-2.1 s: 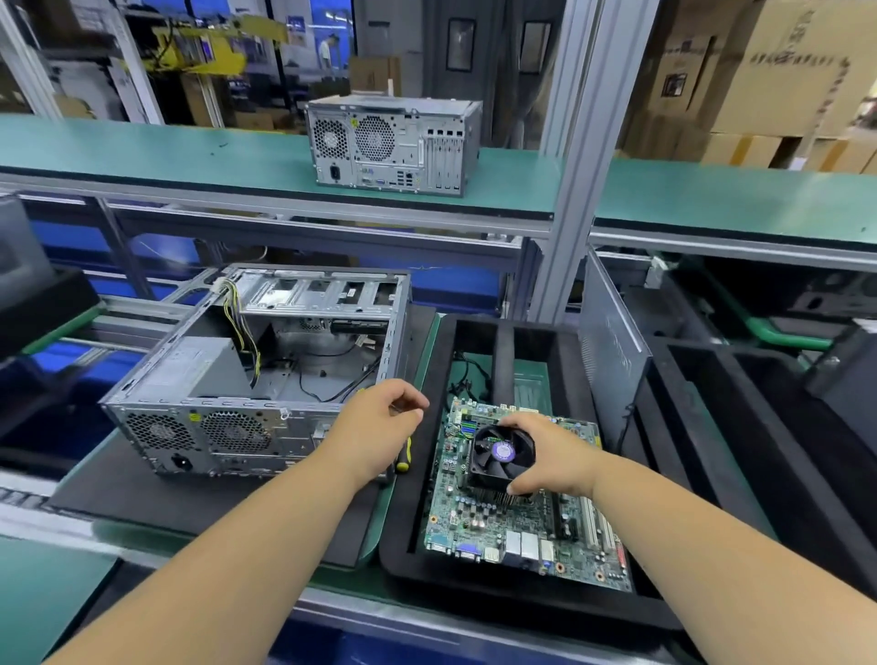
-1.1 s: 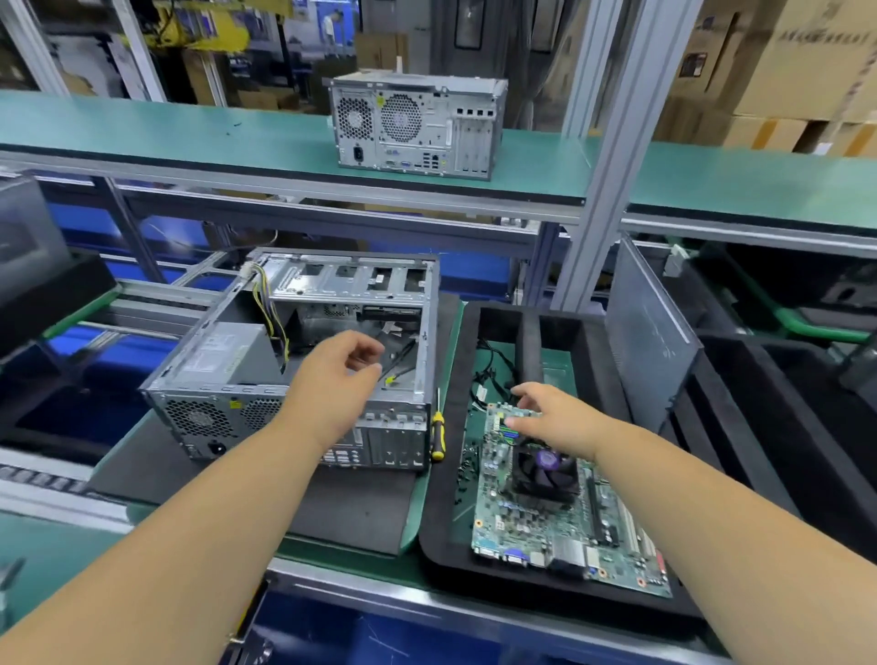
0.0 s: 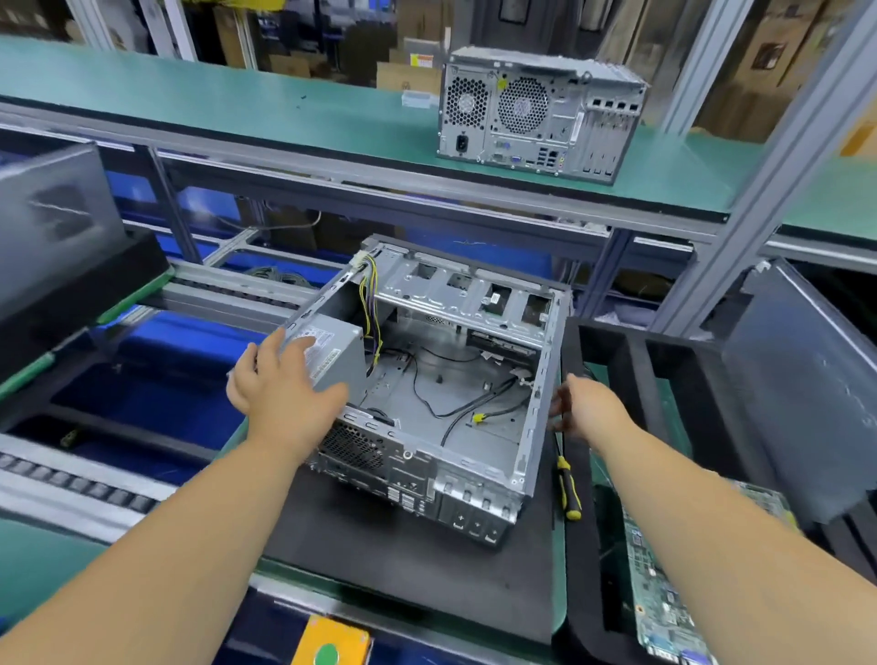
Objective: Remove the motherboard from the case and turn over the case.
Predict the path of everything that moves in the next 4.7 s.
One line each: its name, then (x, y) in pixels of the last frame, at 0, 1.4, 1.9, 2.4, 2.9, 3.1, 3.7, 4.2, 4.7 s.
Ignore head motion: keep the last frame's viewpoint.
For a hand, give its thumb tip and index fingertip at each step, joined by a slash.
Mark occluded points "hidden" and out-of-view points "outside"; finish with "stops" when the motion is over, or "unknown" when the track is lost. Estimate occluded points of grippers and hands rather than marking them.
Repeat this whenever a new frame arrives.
open metal computer case: (432, 391) (427, 354) (418, 345) (375, 343) (392, 347) (394, 348) (421, 338) (425, 338) (442, 340)
left hand: (334, 393)/(312, 344) (398, 396)/(319, 367) (303, 378)/(309, 333) (263, 344)/(254, 301) (284, 382)/(175, 427) (296, 375)/(209, 431) (325, 316)/(271, 313) (347, 315)/(272, 314) (389, 363)/(329, 326)
right hand: (566, 379)/(554, 398) (522, 281)/(540, 272) (516, 303)/(542, 301) (482, 322)/(512, 304) (474, 296)/(485, 265) (490, 301)/(490, 265) (513, 343)/(539, 306) (521, 313)/(550, 290) (507, 288)/(482, 264)

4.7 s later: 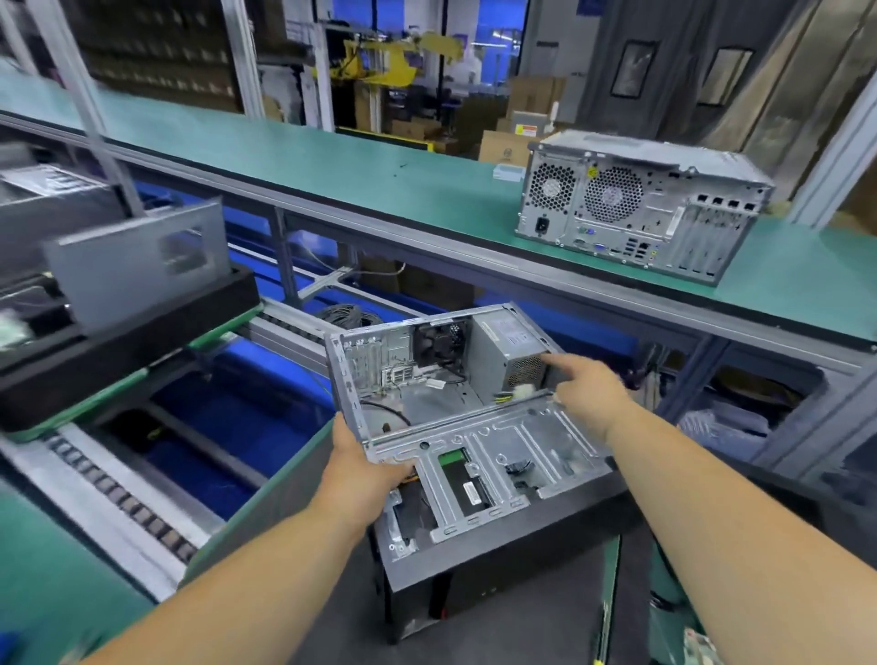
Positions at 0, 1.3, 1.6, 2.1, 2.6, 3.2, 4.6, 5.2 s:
open metal computer case: (473, 452) (446, 432) (479, 392) (497, 349) (509, 332) (499, 366) (515, 327) (510, 324)
left hand: (414, 461)/(363, 405) (366, 389)/(356, 384) (397, 339)/(397, 322) (409, 313)/(412, 274) (411, 317)/(402, 273) (403, 354)/(382, 371) (433, 324)/(422, 339) (438, 411)/(438, 402)
right hand: (565, 393)/(541, 360) (577, 417)/(578, 424) (622, 423)/(616, 420) (629, 392)/(622, 390) (628, 397)/(628, 375) (596, 437)/(613, 438) (579, 422)/(609, 443) (605, 474)/(607, 482)

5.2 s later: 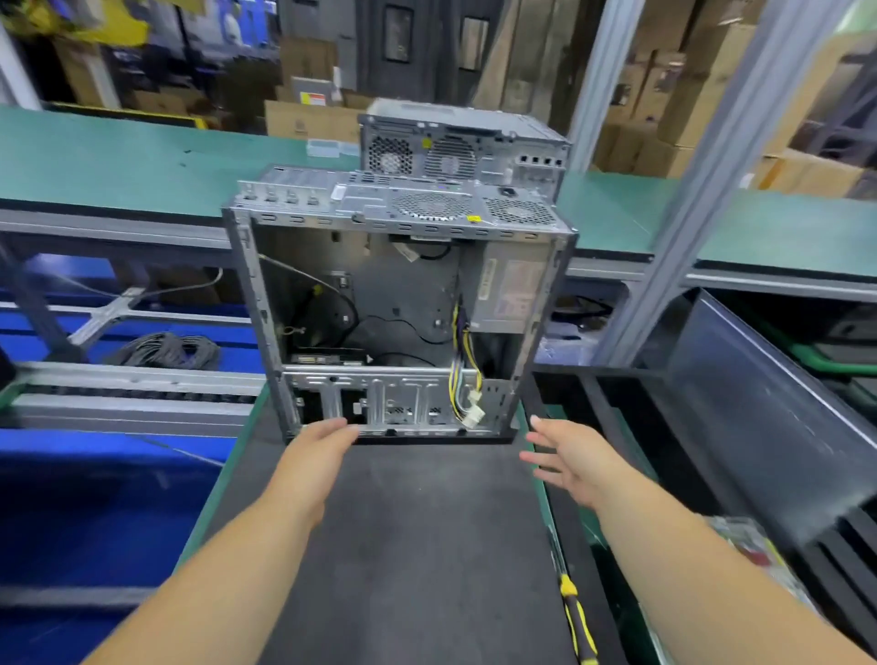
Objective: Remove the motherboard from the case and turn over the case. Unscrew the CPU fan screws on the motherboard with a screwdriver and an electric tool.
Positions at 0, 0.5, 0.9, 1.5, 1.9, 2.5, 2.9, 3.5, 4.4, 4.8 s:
green motherboard with CPU fan: (747, 565) (747, 565) (766, 648) (753, 647) (747, 641) (641, 599) (480, 581) (402, 575) (422, 582) (420, 577)
left hand: (355, 428)/(350, 417) (546, 538)/(553, 530) (653, 572)/(604, 551) (715, 573)/(635, 569) (727, 611)/(621, 576) (627, 570)/(582, 552) (427, 550)/(417, 546) (350, 551)/(327, 549) (415, 560)/(384, 496) (425, 565)/(392, 501)
right hand: (525, 422)/(525, 427) (688, 534)/(679, 531) (803, 585)/(795, 575) (825, 623)/(823, 623) (810, 613)/(830, 606) (693, 572)/(716, 552) (544, 555)/(574, 533) (465, 552)/(503, 534) (567, 571)/(574, 549) (578, 589)/(575, 568)

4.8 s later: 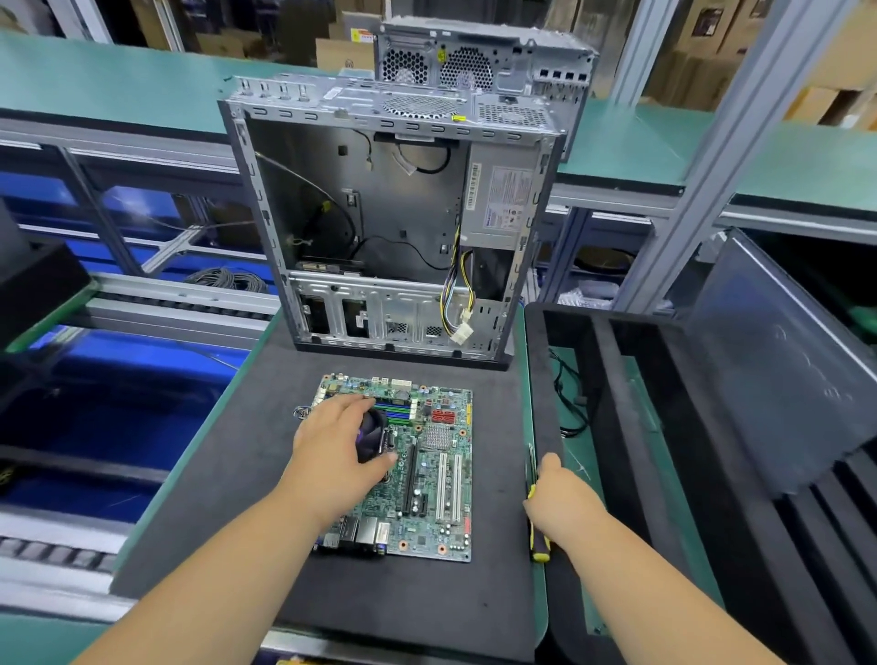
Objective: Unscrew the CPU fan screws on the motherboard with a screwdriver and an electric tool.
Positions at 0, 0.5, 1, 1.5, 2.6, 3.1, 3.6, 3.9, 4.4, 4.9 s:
yellow and black screwdriver: (536, 510) (449, 418) (410, 403) (416, 395) (393, 390) (393, 382) (393, 377) (389, 376) (389, 370) (385, 361)
left hand: (395, 448)/(373, 394) (400, 457)/(385, 390) (399, 467)/(383, 402) (396, 469)/(382, 403) (399, 464)/(388, 397) (399, 460)/(390, 399) (400, 458)/(393, 393) (399, 459)/(391, 396) (398, 462)/(385, 409) (396, 461)/(387, 403)
right hand: (543, 496)/(544, 479) (452, 416)/(463, 405) (417, 396)/(418, 391) (421, 389)/(423, 382) (399, 375)/(417, 375) (401, 379)/(396, 374) (375, 346)/(407, 347) (376, 364)/(382, 347) (400, 311)/(400, 342) (383, 330)/(378, 345)

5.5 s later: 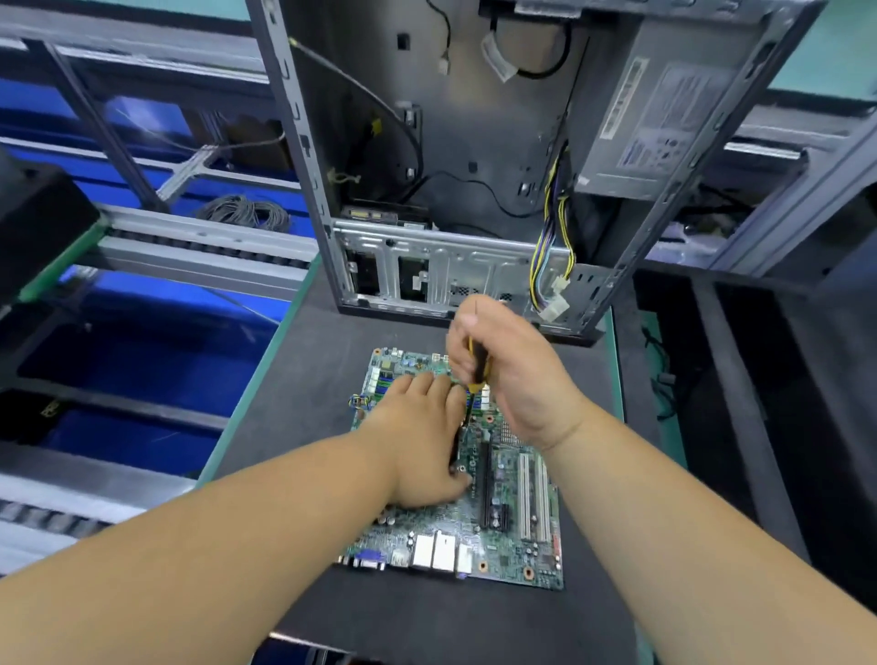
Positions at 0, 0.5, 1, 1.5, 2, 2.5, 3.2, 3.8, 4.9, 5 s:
yellow and black screwdriver: (477, 377) (466, 365) (489, 381) (504, 371) (470, 377) (468, 372) (526, 387) (511, 456) (480, 444) (479, 448)
left hand: (472, 474)/(455, 393) (471, 474)/(449, 406) (473, 468)/(456, 404) (475, 471)/(452, 401) (473, 469)/(456, 393) (472, 471)/(455, 395) (472, 479)/(442, 415) (482, 507)/(464, 400) (461, 476)/(455, 405) (458, 462)/(455, 400)
right hand: (461, 318)/(465, 344) (451, 333)/(466, 368) (486, 339)/(472, 370) (523, 300)/(508, 337) (465, 334)/(462, 348) (458, 304)/(456, 338) (554, 314)/(547, 371) (522, 395)/(529, 440) (483, 366)/(462, 390) (488, 369)/(461, 413)

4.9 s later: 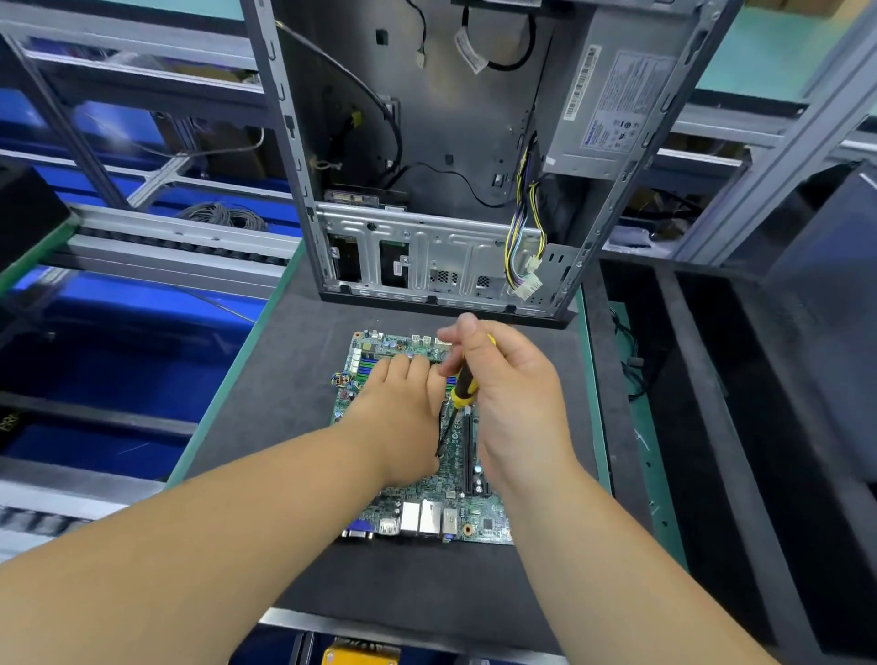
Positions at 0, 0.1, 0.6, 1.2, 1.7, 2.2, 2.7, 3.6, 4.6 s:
yellow and black screwdriver: (462, 394) (461, 397) (452, 391) (469, 389) (448, 386) (474, 388) (481, 382) (493, 399) (616, 464)
left hand: (444, 447)/(437, 380) (440, 434)/(437, 375) (456, 471)/(441, 372) (435, 454)/(418, 384) (442, 460)/(425, 380) (413, 463)/(395, 349) (433, 457)/(405, 370) (412, 465)/(393, 350) (505, 443)/(506, 396)
right hand: (463, 320)/(443, 345) (467, 324)/(443, 367) (440, 332)/(438, 366) (465, 345)/(476, 383) (454, 330)/(431, 368) (489, 331)/(480, 371) (489, 342)/(489, 376) (499, 364)/(484, 392) (603, 479)/(639, 480)

